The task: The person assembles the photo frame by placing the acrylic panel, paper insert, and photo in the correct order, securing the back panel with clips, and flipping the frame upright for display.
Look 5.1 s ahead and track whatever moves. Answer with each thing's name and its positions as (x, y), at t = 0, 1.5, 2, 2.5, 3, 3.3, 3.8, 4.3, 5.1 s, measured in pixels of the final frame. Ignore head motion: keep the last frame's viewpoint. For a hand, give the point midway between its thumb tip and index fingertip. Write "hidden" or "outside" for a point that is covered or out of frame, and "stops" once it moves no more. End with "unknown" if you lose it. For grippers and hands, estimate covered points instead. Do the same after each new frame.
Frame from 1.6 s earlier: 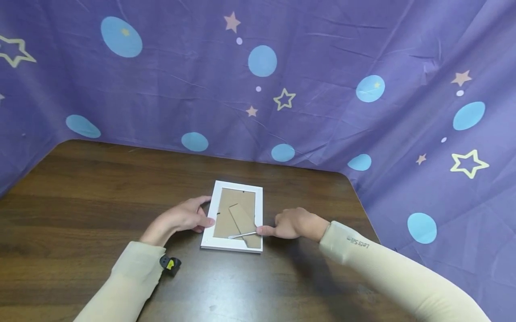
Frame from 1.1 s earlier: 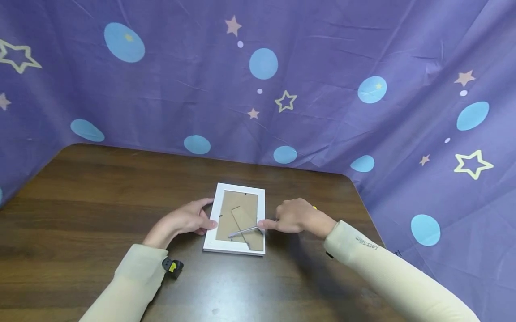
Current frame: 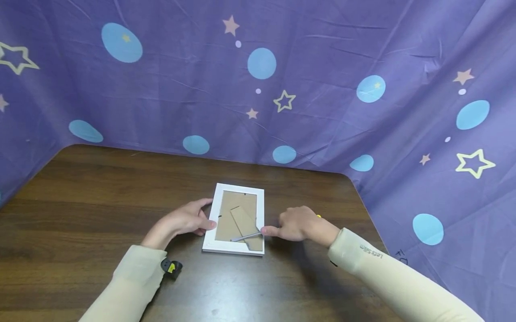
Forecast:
black and yellow screwdriver: (273, 229) (298, 223) (297, 223) (297, 224) (297, 220) (297, 216) (298, 210) (297, 221) (297, 223)
right hand: (269, 236) (292, 227) (290, 228) (293, 230) (289, 225) (288, 221) (289, 214) (293, 226) (292, 228)

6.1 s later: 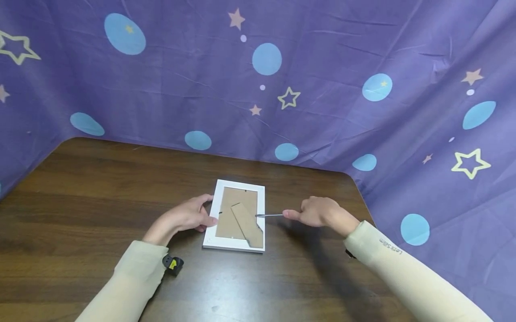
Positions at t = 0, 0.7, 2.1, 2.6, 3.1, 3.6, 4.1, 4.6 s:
black and yellow screwdriver: (298, 215) (293, 206) (296, 213) (295, 206) (298, 213) (304, 209) (313, 210) (313, 210)
right hand: (287, 217) (282, 206) (285, 219) (281, 209) (286, 218) (294, 215) (302, 210) (305, 209)

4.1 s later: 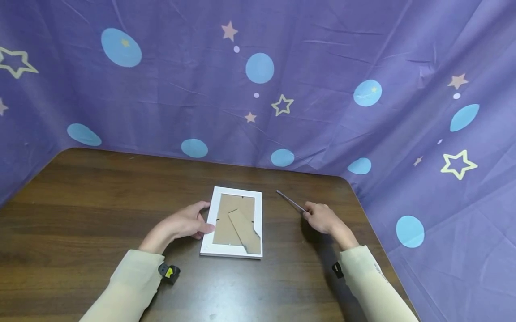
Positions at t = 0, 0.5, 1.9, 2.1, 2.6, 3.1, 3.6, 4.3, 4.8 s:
white photo frame: (235, 221) (235, 221) (234, 221) (235, 220) (235, 223) (237, 220) (236, 212) (236, 203) (240, 200)
left hand: (205, 217) (205, 218) (205, 217) (206, 218) (206, 218) (210, 215) (213, 205) (218, 198) (229, 198)
right hand: (298, 214) (302, 213) (260, 211) (252, 215) (244, 226) (244, 225) (243, 218) (241, 213) (243, 208)

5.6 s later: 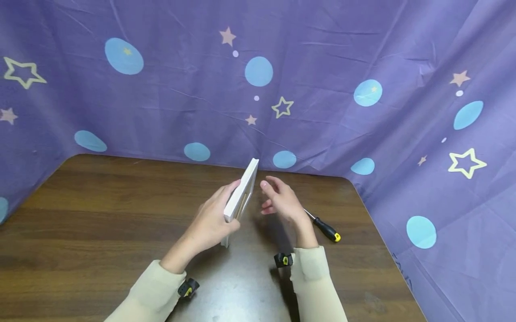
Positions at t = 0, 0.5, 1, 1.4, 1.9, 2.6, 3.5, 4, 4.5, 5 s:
white photo frame: (242, 198) (250, 203) (256, 204) (254, 207) (253, 211) (251, 212) (247, 213) (243, 212) (240, 211) (236, 209)
left hand: (232, 200) (245, 209) (253, 218) (255, 228) (250, 233) (232, 224) (219, 227) (216, 226) (214, 224) (209, 221)
right hand: (257, 179) (259, 176) (261, 179) (264, 185) (266, 188) (267, 191) (263, 197) (257, 203) (256, 204) (253, 206)

